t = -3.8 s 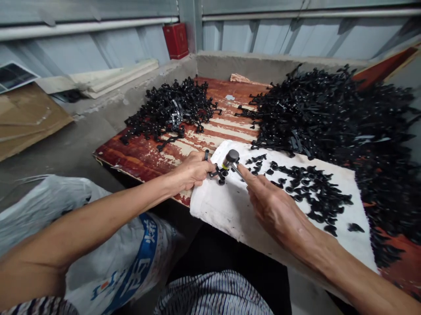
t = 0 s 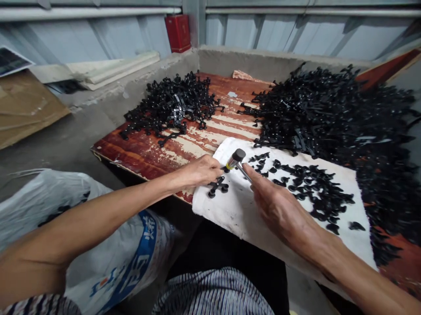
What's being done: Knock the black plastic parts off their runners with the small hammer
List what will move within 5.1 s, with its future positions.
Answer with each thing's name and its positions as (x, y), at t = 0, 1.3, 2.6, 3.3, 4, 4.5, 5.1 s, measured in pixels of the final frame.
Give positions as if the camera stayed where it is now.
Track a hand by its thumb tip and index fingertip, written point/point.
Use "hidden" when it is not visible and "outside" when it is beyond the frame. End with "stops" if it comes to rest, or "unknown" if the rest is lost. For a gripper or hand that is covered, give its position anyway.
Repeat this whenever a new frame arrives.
small hammer with yellow tip: (246, 175) (276, 174) (278, 201) (279, 201) (276, 183) (281, 164) (257, 173)
black plastic runner: (218, 183) (234, 185) (226, 182) (227, 182) (224, 179) stops
left hand: (220, 173)/(213, 179) (239, 173)/(232, 184) (235, 175)/(232, 182) (235, 175)/(232, 183) (232, 174)/(229, 180) stops
right hand: (260, 191)/(244, 159) (259, 175)/(265, 179) (274, 207)/(266, 198) (279, 206)/(268, 197) (277, 194)/(264, 164) (282, 181)/(269, 145) (270, 188)/(253, 159)

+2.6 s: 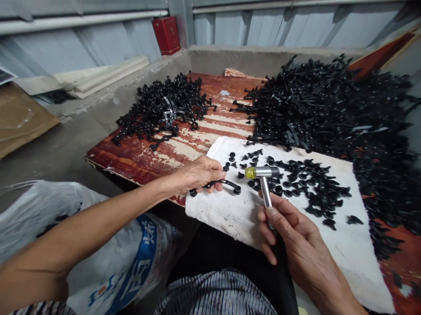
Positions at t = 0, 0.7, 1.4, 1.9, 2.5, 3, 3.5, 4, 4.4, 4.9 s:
small hammer with yellow tip: (267, 199) (268, 199) (264, 181) (267, 161) (246, 171) (342, 206) (337, 207) (347, 211) (343, 212) (333, 214)
black plastic runner: hidden hidden hidden hidden hidden hidden hidden (263, 137) (244, 159) (223, 175)
left hand: (226, 175)/(223, 182) (226, 175)/(222, 184) (224, 175)/(219, 181) (222, 175)/(217, 181) (224, 176)/(219, 184) (198, 86)/(194, 79) (251, 140)/(256, 143) (259, 141)/(263, 134) (246, 159)/(251, 154) (232, 168)/(232, 172)
right hand: (262, 206)/(257, 196) (267, 205)/(258, 196) (267, 192)/(252, 162) (270, 179)/(254, 143) (260, 186)/(242, 157) (349, 211)/(334, 184) (342, 207)/(331, 189) (350, 212)/(341, 192) (344, 216)/(336, 198) (331, 217)/(327, 194)

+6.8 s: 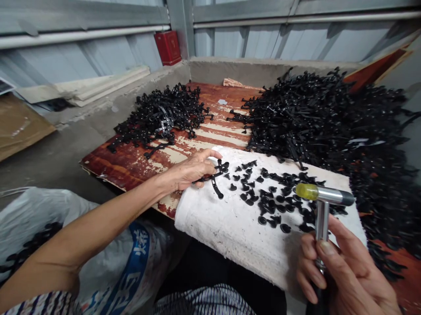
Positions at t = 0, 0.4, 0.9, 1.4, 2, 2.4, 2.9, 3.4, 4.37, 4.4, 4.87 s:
small hammer with yellow tip: (322, 234) (322, 234) (322, 234) (323, 234) (323, 234) (323, 235) (323, 234) (323, 234) (260, 169) (258, 167) (242, 169)
left hand: (218, 174)/(222, 159) (217, 174)/(221, 159) (217, 175)/(221, 160) (218, 175)/(221, 160) (217, 174)/(221, 160) (215, 174)/(217, 169) (215, 175)/(215, 174) stops
right hand: (312, 238)/(314, 214) (312, 235)/(315, 214) (316, 236)/(317, 213) (319, 238)/(319, 214) (318, 237)/(318, 214) (317, 236)/(318, 212) (318, 238)/(318, 213) (318, 239)/(318, 213) (260, 184)/(249, 154) (257, 181)/(246, 152) (252, 185)/(235, 160)

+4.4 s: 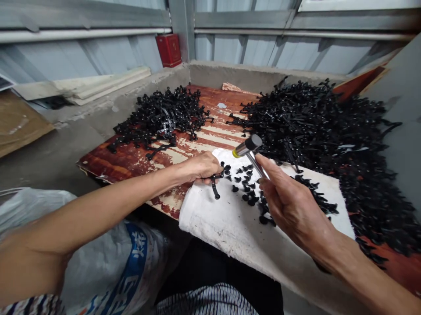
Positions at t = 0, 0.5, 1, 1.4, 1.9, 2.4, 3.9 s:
small hammer with yellow tip: (261, 170) (244, 171) (247, 171) (248, 168) (260, 178) (265, 186) (260, 202)
black plastic runner: (213, 178) (212, 178) (213, 181) (209, 178) (201, 180) (215, 190) (210, 169)
left hand: (220, 172)/(220, 177) (220, 173)/(219, 178) (219, 174)/(218, 181) (216, 171)/(212, 178) (214, 175)/(205, 180) (222, 187)/(217, 191) (219, 167)/(208, 164)
right hand: (260, 183)/(249, 155) (254, 186)/(238, 163) (254, 182)/(240, 160) (254, 179)/(240, 159) (257, 186)/(251, 166) (253, 189)/(251, 184) (255, 206)/(256, 209)

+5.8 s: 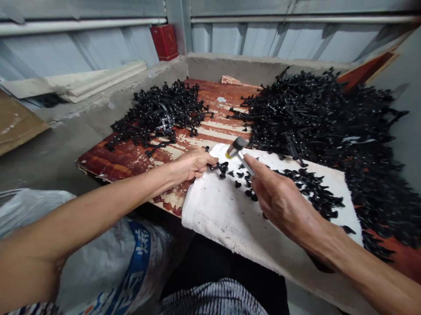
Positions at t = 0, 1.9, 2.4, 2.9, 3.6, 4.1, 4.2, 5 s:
small hammer with yellow tip: (249, 169) hidden (241, 171) (254, 178) (272, 188) (271, 189) (271, 189) (256, 166)
black plastic runner: (212, 165) (213, 165) (212, 165) (213, 179) (222, 182) stops
left hand: (219, 163)/(212, 159) (219, 163)/(213, 159) (218, 163)/(212, 160) (216, 168)/(212, 172) (226, 172)/(215, 179) stops

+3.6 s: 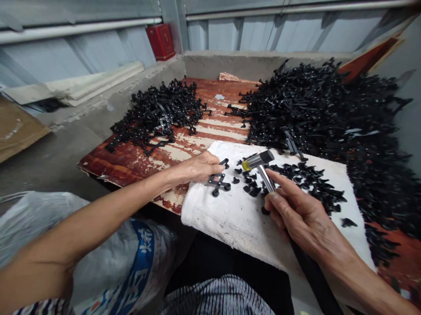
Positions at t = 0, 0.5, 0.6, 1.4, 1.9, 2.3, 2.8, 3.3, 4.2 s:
small hammer with yellow tip: (268, 184) (268, 184) (267, 184) (251, 161) (249, 176) (254, 183) (263, 198) (263, 195) (281, 217)
black plastic runner: (219, 179) (219, 180) (219, 180) (218, 179) (226, 198) (227, 190) (219, 195) (220, 197) (225, 198)
left hand: (223, 169)/(212, 177) (224, 169)/(211, 176) (224, 168)/(212, 176) (223, 170)/(211, 174) (236, 187)/(225, 188) (233, 183)/(231, 194) (227, 190)/(217, 198) (227, 193)/(218, 201) (235, 193)/(224, 202)
right hand: (268, 191)/(260, 170) (267, 192)/(260, 170) (268, 192)/(260, 171) (258, 173)/(247, 142) (241, 177)/(246, 179) (249, 187)/(251, 189) (266, 208)/(254, 195) (268, 207)/(255, 196) (282, 226)/(272, 212)

